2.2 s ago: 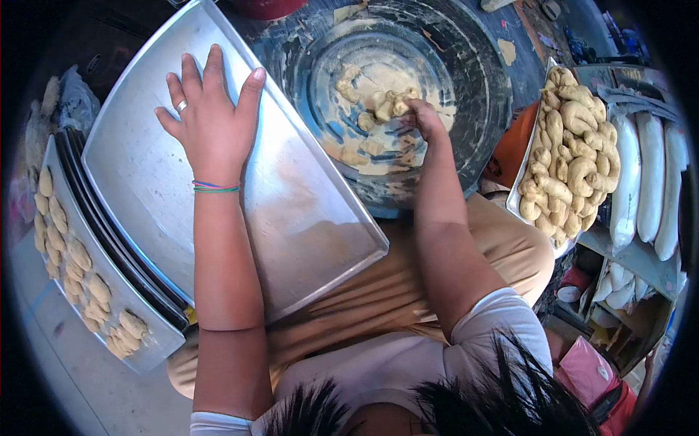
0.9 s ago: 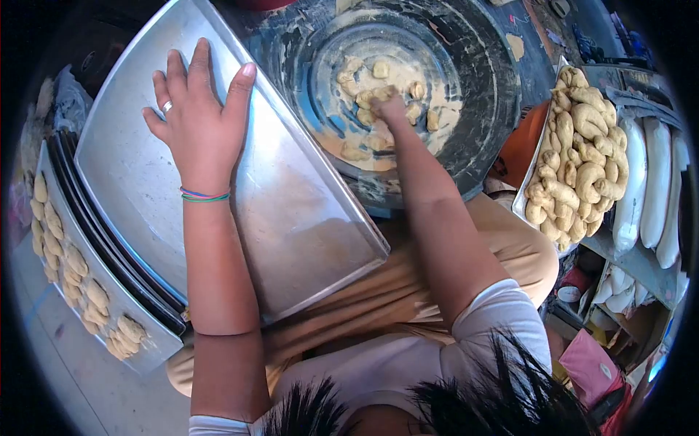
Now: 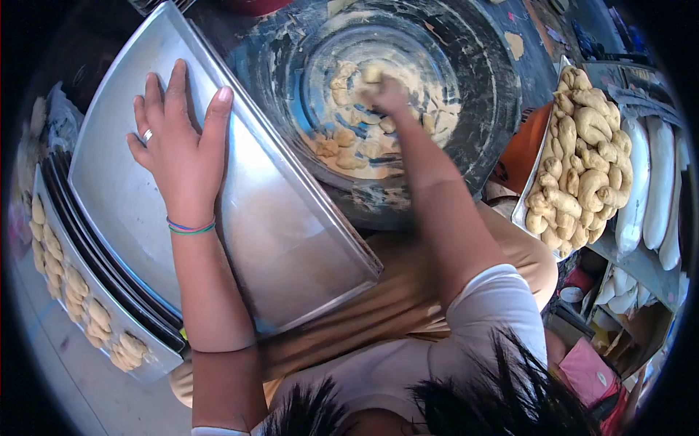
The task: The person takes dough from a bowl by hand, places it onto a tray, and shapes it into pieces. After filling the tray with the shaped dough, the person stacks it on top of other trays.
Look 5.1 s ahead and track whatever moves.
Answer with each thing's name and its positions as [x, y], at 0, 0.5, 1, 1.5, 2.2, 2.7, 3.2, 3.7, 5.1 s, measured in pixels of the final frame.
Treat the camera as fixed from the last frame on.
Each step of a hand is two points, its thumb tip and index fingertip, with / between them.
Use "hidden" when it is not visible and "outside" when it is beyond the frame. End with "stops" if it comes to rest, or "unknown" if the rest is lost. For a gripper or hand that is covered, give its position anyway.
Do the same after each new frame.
clump of dough pieces: [363, 114] [408, 150] [392, 164] [341, 148] [417, 145] [425, 139] [405, 154] [400, 136] [416, 125]
right hand: [359, 93]/[379, 79] [411, 139]/[412, 136] [386, 157]/[385, 149] [307, 86]/[323, 68] [416, 102]/[432, 94] [417, 137]/[432, 114] [409, 119]/[420, 119] [395, 143]/[401, 119] [375, 177]/[378, 163]

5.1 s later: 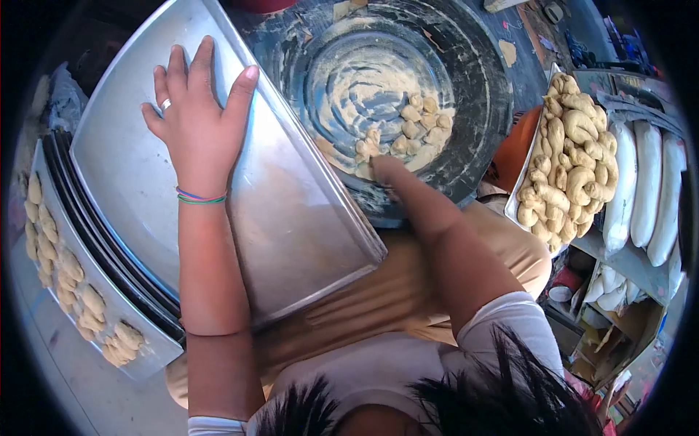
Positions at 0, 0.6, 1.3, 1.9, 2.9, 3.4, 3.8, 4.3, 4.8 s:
clump of dough pieces: [413, 126] [421, 122] [411, 154] [390, 148] [410, 169] [302, 70] [231, 182] stops
small clump of dough pieces: hidden hidden hidden hidden hidden hidden hidden [436, 125] [385, 127]
right hand: [372, 175]/[375, 162] [393, 125]/[400, 124] [419, 148]/[417, 141] [381, 164]/[388, 140] [409, 168]/[409, 157] [328, 92]/[356, 16] [312, 135]/[301, 95] [433, 124]/[436, 114] [381, 140]/[383, 120]

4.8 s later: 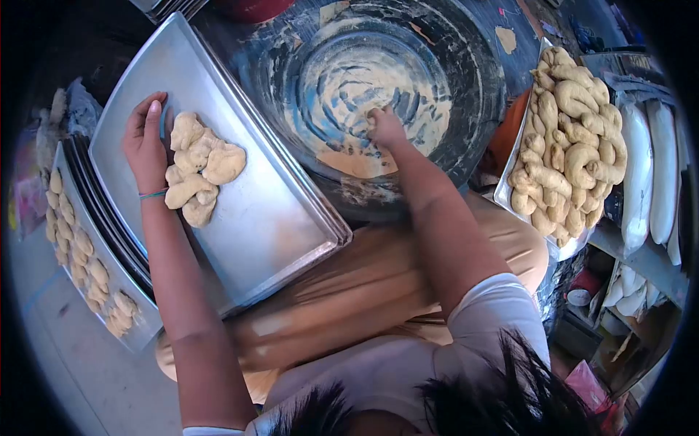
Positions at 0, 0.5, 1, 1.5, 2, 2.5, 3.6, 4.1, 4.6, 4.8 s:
small clump of dough pieces: [372, 120] [394, 146] [381, 151] [419, 173] [96, 156] [158, 129] [134, 180] hidden hidden hidden
rounded dough piece: hidden hidden hidden hidden hidden hidden [126, 195] [100, 150] [90, 166] [91, 166]
folded dough piece: hidden hidden hidden hidden hidden hidden [121, 117] [124, 126] [109, 126] [106, 129]
rounded dough piece: hidden hidden hidden hidden hidden hidden hidden [150, 126] [119, 100] [119, 106]
left hand: [154, 102]/[160, 95] [157, 105]/[162, 97] [160, 104]/[163, 97] [158, 107]/[161, 99] [98, 144]/[123, 108] [121, 120]/[135, 104] [126, 192]/[121, 182] [97, 151]/[93, 147] [123, 129]/[114, 118] [111, 133]/[103, 123]
right hand: [371, 134]/[372, 114] [389, 159]/[388, 142] [381, 169]/[377, 155] [419, 170]/[410, 162] [142, 147]/[113, 130] [361, 169]/[367, 162] [108, 137]/[105, 106] [147, 123]/[143, 103] [125, 95]/[115, 84] [132, 97]/[125, 78]

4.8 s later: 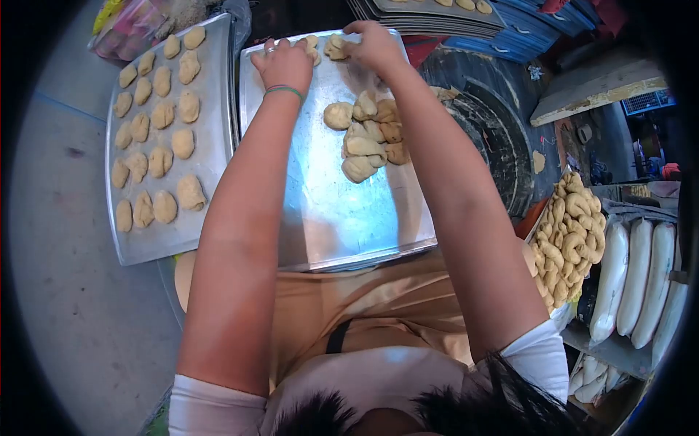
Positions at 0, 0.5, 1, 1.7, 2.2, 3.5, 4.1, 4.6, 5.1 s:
round dough ball: [339, 114] [339, 114] [341, 117] [272, 93] stops
rounded dough piece: hidden hidden [366, 92] [309, 81] [303, 78] [312, 88] stops
rounded dough piece: hidden hidden hidden [328, 82] [353, 79] stops
oval dough piece: hidden hidden hidden hidden [371, 128] [381, 116] [374, 277] [362, 260] [356, 263]
left hand: [310, 55]/[303, 42] [331, 55]/[337, 43] [338, 114]/[335, 103] [331, 94]/[332, 78] [351, 88]/[347, 72] [346, 90]/[359, 87] [358, 236]/[355, 215] [345, 220]/[362, 212] [350, 219]/[362, 213]
right hand: [346, 52]/[348, 35] [362, 36]/[371, 27] [362, 92]/[358, 81] [377, 100]/[378, 95] [377, 137]/[371, 119] [380, 131]/[377, 102] [404, 292]/[402, 311] [376, 274]/[367, 261] [371, 278]/[367, 264]

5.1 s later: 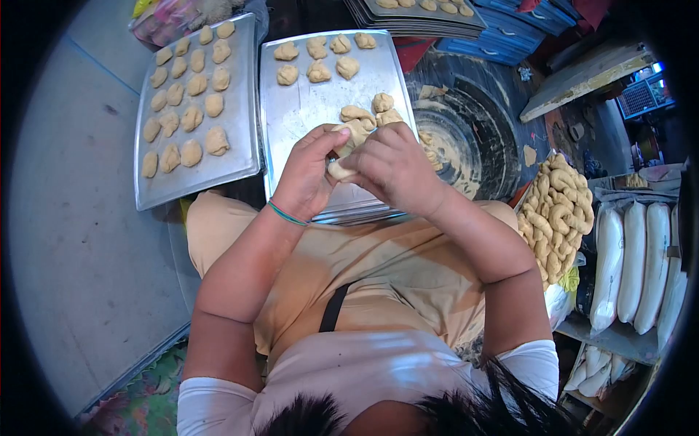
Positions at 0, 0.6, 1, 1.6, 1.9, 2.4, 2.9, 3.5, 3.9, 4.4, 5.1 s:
oval dough piece: [344, 161] [381, 148] [376, 134] [381, 137] [383, 137] [373, 140] [378, 68] [370, 64] stops
rounded dough piece: hidden hidden hidden hidden hidden hidden [355, 128] [357, 130] [291, 99] [291, 102] [291, 106]
rounded dough piece: hidden hidden hidden hidden hidden hidden hidden [384, 104] [329, 81] [325, 95] [321, 98]
elongated dough piece: hidden hidden hidden hidden hidden hidden hidden [351, 110] [351, 110] [351, 90] [347, 91]
rounded dough piece: hidden hidden hidden hidden hidden hidden [364, 109] [364, 109] [364, 109] [367, 97] [371, 85]
left hand: [341, 131]/[349, 131] [376, 143]/[383, 130] [370, 138]/[373, 126] [378, 146]/[377, 128] [374, 146]/[370, 129] [376, 136]/[367, 128] [351, 117]/[338, 114] [352, 139]/[351, 119] [298, 104]/[291, 91] [321, 112]/[321, 91] [349, 126]/[351, 108]
right hand: [356, 182]/[352, 164] [376, 141]/[381, 128] [370, 143]/[370, 127] [380, 133]/[377, 124] [385, 151]/[380, 134] [376, 138]/[377, 133] [380, 66]/[388, 62] [377, 77]/[385, 70] [326, 80]/[331, 70] [357, 93]/[359, 85] [380, 92]/[379, 81]

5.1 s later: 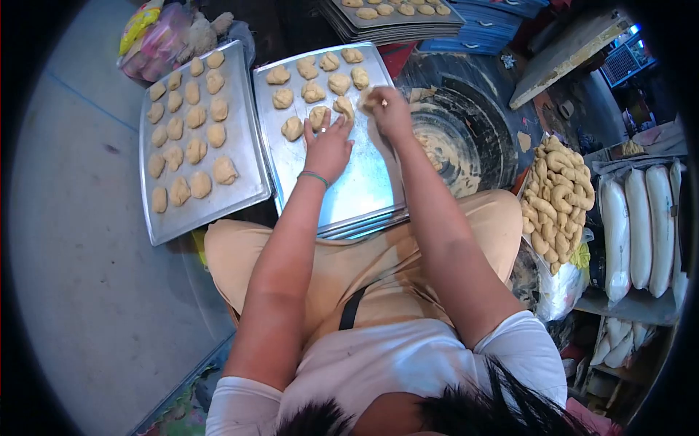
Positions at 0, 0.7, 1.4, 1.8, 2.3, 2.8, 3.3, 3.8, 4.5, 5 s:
elongated dough piece: [344, 108] [345, 111] [336, 110] [341, 109] [324, 118] [359, 160] [360, 154] [355, 163] [362, 165] [373, 155]
left hand: [349, 140]/[349, 123] [347, 140]/[348, 126] [297, 128]/[298, 123] [296, 130]/[300, 122] [319, 120]/[314, 108] [343, 144]/[352, 138] [348, 139]/[351, 138] [340, 138]/[348, 136] [341, 144]/[347, 132] [368, 146]/[372, 142]
right hand: [374, 104]/[372, 93] [365, 114]/[363, 104] [332, 116]/[334, 94] [345, 111]/[344, 94] [328, 106]/[325, 102] [373, 186]/[348, 172] [363, 169]/[361, 154] [371, 175]/[352, 163] [376, 179]/[360, 165] [389, 144]/[381, 125]

